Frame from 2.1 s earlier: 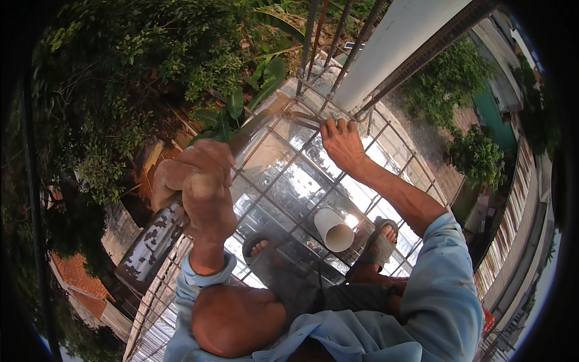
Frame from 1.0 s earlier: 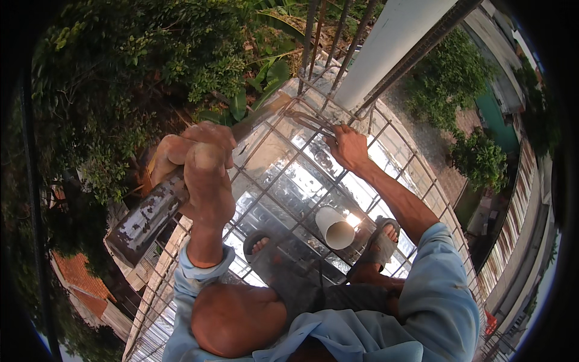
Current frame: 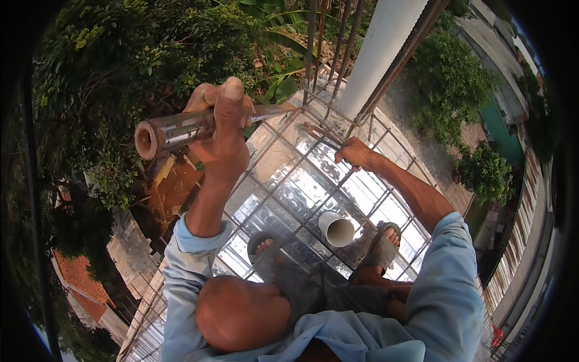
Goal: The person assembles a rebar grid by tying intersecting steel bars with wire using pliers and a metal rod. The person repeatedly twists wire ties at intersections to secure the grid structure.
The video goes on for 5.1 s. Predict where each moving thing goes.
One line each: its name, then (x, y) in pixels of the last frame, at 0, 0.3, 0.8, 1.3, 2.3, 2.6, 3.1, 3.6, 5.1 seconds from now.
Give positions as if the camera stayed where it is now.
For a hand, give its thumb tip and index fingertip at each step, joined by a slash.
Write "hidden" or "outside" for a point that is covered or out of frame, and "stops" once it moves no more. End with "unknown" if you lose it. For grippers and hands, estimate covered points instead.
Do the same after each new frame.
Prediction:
metal pipe rebar bender: (222, 120) (224, 74) (223, 46) (179, 61) (228, 78) (237, 75) (201, 115) (187, 126) (239, 105)
steel wire-tying pliers: (327, 138) (378, 172) (404, 222) (404, 232) stops
left hand: (231, 82)/(227, 112) (202, 18)/(208, 46) outside outside (257, 201)/(217, 172) (264, 176)/(258, 180) (200, 165)/(196, 181) (159, 133)/(159, 128) (211, 90)/(216, 81)
right hand: (338, 160)/(347, 162) (404, 191)/(408, 189) (418, 244)/(420, 249) (412, 211)/(416, 206) (201, 122)/(232, 145) (221, 135)/(242, 155) (427, 9)/(434, 7) (437, 14)/(445, 2) unknown

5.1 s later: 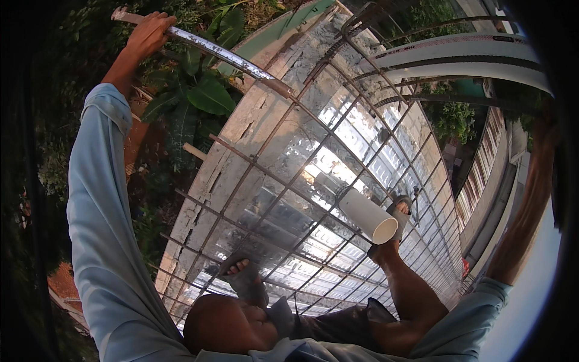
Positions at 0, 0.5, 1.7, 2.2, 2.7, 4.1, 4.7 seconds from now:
metal pipe rebar bender: (208, 47) (198, 45) (169, 91) (180, 78) (164, 91) (188, 172) (212, 185)
left hand: (163, 33)/(170, 19) (155, 41)/(159, 29) (138, 104)/(133, 93) (113, 95)/(113, 87) (106, 115)/(101, 112) (163, 216)/(153, 218) (189, 248)/(185, 248)

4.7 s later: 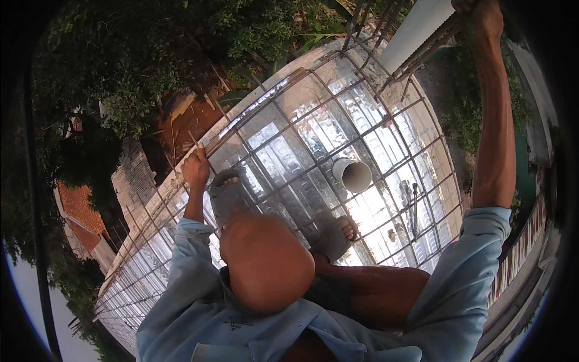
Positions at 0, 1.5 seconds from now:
metal pipe rebar bender: (244, 115) outside
left hand: (203, 146)/(200, 154) outside/(216, 1)

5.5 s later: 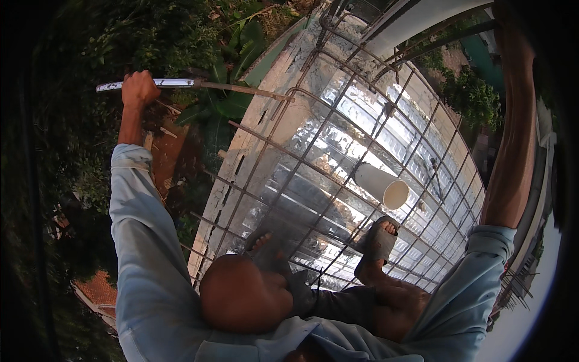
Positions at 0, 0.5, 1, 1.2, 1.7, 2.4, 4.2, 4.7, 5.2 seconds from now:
metal pipe rebar bender: (192, 83) (198, 99) (192, 137) (200, 113) (194, 67) (133, 84) (191, 97) (192, 96) (187, 102)
left hand: (158, 80)/(153, 78) (157, 107)/(150, 106) (163, 148)/(155, 149) (159, 128)/(154, 127) (149, 72)/(141, 73) (130, 61)/(132, 74) (169, 78)/(177, 85) (136, 81)/(141, 85) (130, 86)/(135, 95)

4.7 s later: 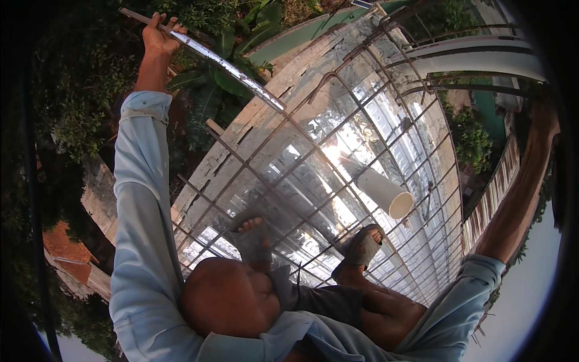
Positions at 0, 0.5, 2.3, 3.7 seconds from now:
metal pipe rebar bender: (206, 52) (198, 57) (174, 96) (199, 187)
left hand: (153, 20)/(157, 25) (144, 24)/(147, 34) (110, 102)/(106, 104) (156, 225)/(157, 227)

